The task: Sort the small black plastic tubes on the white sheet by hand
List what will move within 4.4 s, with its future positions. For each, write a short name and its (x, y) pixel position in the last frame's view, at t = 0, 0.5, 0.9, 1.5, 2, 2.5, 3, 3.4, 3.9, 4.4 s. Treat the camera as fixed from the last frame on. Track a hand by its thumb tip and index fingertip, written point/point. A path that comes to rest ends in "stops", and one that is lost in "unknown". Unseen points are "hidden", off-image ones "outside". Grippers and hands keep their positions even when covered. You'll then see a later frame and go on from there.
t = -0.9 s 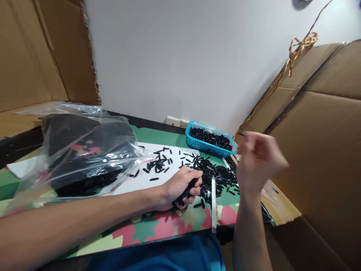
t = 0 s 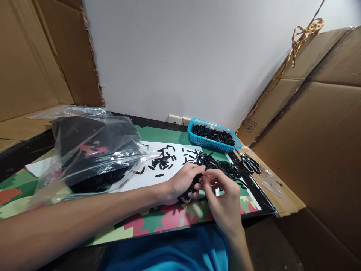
handful of small black plastic tubes: (191, 187) (193, 183) (196, 186) (197, 187) (195, 186) (195, 185) (193, 183) (195, 181) (196, 185) (199, 187)
small black plastic tube: hidden hidden hidden hidden (212, 175) (211, 175) (233, 115) hidden hidden hidden
left hand: (212, 164)/(200, 181) (211, 165)/(201, 178) (217, 168)/(203, 180) (219, 170)/(207, 185) (215, 167)/(203, 181) (213, 165)/(202, 180) (207, 160)/(201, 179) (207, 156)/(202, 179) (211, 160)/(203, 185) (215, 166)/(203, 188)
right hand: (205, 179)/(201, 178) (211, 175)/(210, 175) (212, 172)/(210, 174) (214, 171)/(212, 176) (213, 174)/(215, 175) (214, 175)/(217, 174) (240, 121)/(237, 119) (204, 172)/(205, 171) (206, 178)/(205, 179) (209, 181)/(206, 182)

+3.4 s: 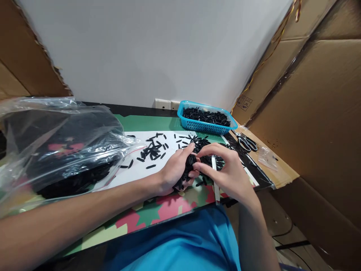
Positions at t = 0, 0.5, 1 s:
handful of small black plastic tubes: (187, 169) (189, 173) (192, 175)
left hand: (199, 141)/(195, 166) (204, 145)/(197, 172) (208, 151)/(197, 175)
right hand: (196, 159)/(197, 158) (199, 165)/(199, 166) (202, 167)/(199, 169)

